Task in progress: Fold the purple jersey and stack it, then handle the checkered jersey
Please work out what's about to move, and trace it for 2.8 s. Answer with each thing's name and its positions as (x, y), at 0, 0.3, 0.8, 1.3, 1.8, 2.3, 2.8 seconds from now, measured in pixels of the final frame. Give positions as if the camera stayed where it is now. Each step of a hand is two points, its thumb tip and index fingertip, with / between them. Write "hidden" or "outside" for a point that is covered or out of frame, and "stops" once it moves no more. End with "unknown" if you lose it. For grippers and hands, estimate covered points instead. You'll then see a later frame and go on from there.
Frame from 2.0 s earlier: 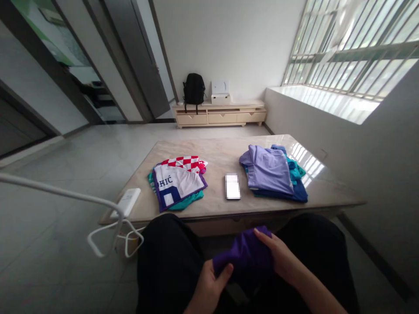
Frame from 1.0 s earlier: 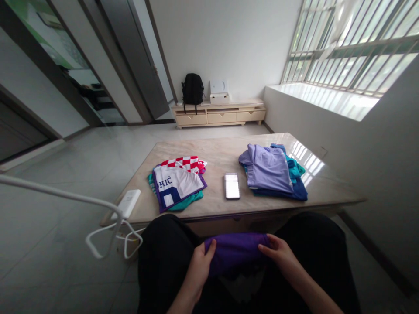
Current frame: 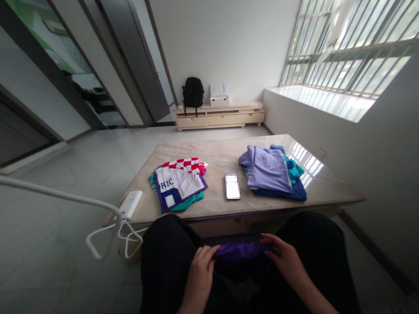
purple jersey with pink-striped sleeves: (241, 254) (240, 255) (241, 257) (246, 243) (288, 100) (272, 168) (271, 169)
left hand: (212, 260)/(222, 249) (212, 256)/(220, 254) (213, 253)/(221, 255) (217, 225)/(224, 228) (257, 84)/(259, 82) (247, 190)/(251, 188) (187, 182)/(182, 176)
right hand: (265, 252)/(260, 236) (266, 248)/(261, 246) (270, 248)/(262, 247) (279, 223)/(274, 222) (333, 70)/(338, 62) (293, 193)/(289, 188) (288, 197)/(286, 195)

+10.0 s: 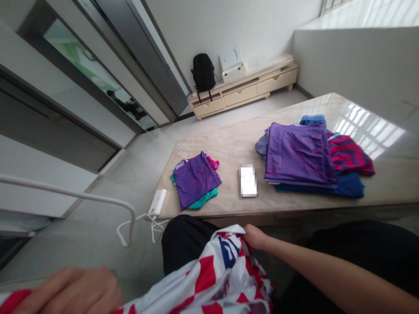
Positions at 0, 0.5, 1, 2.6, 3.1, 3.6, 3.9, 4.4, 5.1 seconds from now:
red and white checkered jersey: (206, 279) (242, 266) (233, 258) (280, 213) (252, 241) (242, 249) (254, 241) (272, 216) (249, 281)
right hand: (236, 234)/(240, 239) (235, 245)/(245, 252) (249, 260)/(249, 253) (357, 141)/(376, 127) (310, 159)/(311, 163) (238, 239)/(237, 232) (250, 228)/(246, 227) (296, 166)/(284, 174) (251, 256)/(233, 260)

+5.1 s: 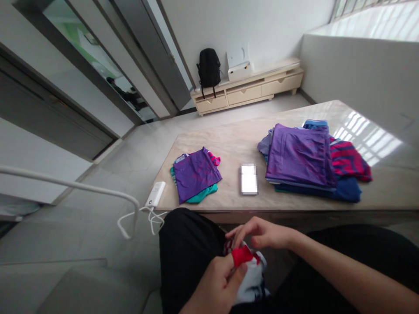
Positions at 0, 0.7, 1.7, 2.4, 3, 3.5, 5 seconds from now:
red and white checkered jersey: (249, 272) (250, 261) (261, 230) (252, 236) (240, 223) (245, 245) (250, 250)
left hand: (248, 266)/(251, 274) (242, 248)/(246, 260) (220, 240)/(228, 239) (213, 231)/(216, 235) (200, 227)/(201, 222) (229, 233)/(227, 220) (242, 251)/(254, 250)
right hand: (253, 248)/(233, 252) (242, 247)/(237, 246) (286, 215)/(283, 211) (267, 195)/(258, 199) (259, 202)/(257, 203) (253, 236)/(249, 233) (250, 259)/(242, 243)

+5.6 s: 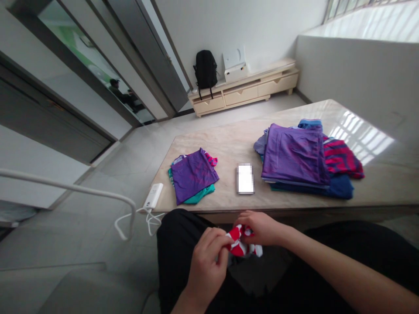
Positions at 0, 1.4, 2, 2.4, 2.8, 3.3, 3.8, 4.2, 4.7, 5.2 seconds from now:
red and white checkered jersey: (241, 242) (208, 246) (198, 238) (199, 237) (192, 240) (212, 241) (221, 241) (220, 243) (208, 236) (211, 232)
left hand: (222, 242)/(234, 246) (160, 238)/(175, 229) (154, 226)/(168, 217) (155, 226)/(169, 217) (148, 221)/(160, 213) (187, 227)/(198, 227) (198, 227)/(209, 225) (199, 229)/(210, 228) (171, 228)/(184, 222) (187, 243)/(181, 229)
right hand: (245, 241)/(236, 232) (235, 236)/(234, 235) (231, 228)/(223, 239) (229, 235)/(222, 240) (235, 267)/(233, 266) (220, 275)/(217, 221) (233, 227)/(228, 225) (231, 246)/(224, 240) (237, 216)/(232, 216) (239, 221)/(239, 218)

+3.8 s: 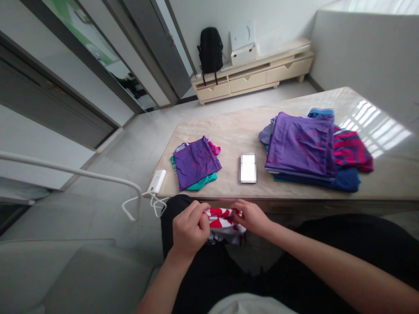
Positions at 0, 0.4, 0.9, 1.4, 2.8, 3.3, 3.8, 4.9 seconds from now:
red and white checkered jersey: (221, 225) (220, 227) (209, 220) (212, 217) (217, 224) (211, 238) (203, 248) (178, 241)
left hand: (199, 211)/(210, 210) (200, 213)/(211, 213) (173, 211)/(186, 206) (188, 225)/(182, 213) (167, 218)/(170, 221) (161, 248)/(161, 257) (150, 254)/(148, 260) (134, 249)/(134, 263)
right hand: (233, 213)/(229, 211) (230, 230)/(224, 225) (238, 203)/(233, 203) (239, 208)/(239, 205) (276, 211)/(271, 214) (260, 217)/(258, 212) (253, 245)/(253, 230) (218, 198)/(219, 199)

